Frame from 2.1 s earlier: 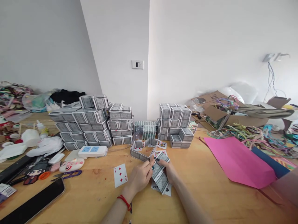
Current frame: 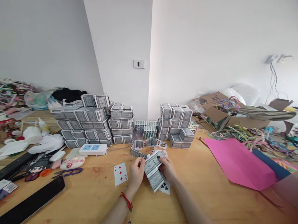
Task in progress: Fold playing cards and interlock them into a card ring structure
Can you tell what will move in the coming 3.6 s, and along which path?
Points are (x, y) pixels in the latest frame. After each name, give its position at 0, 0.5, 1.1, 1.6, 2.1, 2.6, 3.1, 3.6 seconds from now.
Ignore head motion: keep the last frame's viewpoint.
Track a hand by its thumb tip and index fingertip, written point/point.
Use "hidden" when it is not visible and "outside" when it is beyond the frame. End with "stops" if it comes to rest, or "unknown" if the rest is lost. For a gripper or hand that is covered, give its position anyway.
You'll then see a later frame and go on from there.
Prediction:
interlocked folded playing cards: (154, 170) (149, 167) (146, 167) (141, 166) (137, 163) (136, 164) (135, 166) (136, 168)
red face playing card: hidden (161, 159) (162, 156) (162, 156) (159, 154) (158, 157) (156, 161) (156, 164)
left hand: (145, 159)/(146, 163) (145, 159)/(145, 155) (144, 159)/(143, 153) (142, 160)/(141, 154) (137, 157)/(136, 154) (138, 157)/(136, 153) (138, 159)/(136, 154) (140, 161)/(138, 156)
right hand: (158, 157)/(157, 157) (165, 153)/(165, 151) (162, 159)/(163, 151) (162, 159)/(165, 156) (162, 156)/(160, 156) (159, 158)/(158, 159) (157, 161)/(157, 159) (157, 164)/(158, 162)

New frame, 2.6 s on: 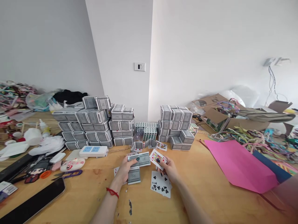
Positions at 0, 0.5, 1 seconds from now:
red face playing card: (158, 159) (157, 163) (156, 166)
right hand: (159, 159)/(159, 161) (157, 163)/(157, 161) (157, 166)/(158, 164)

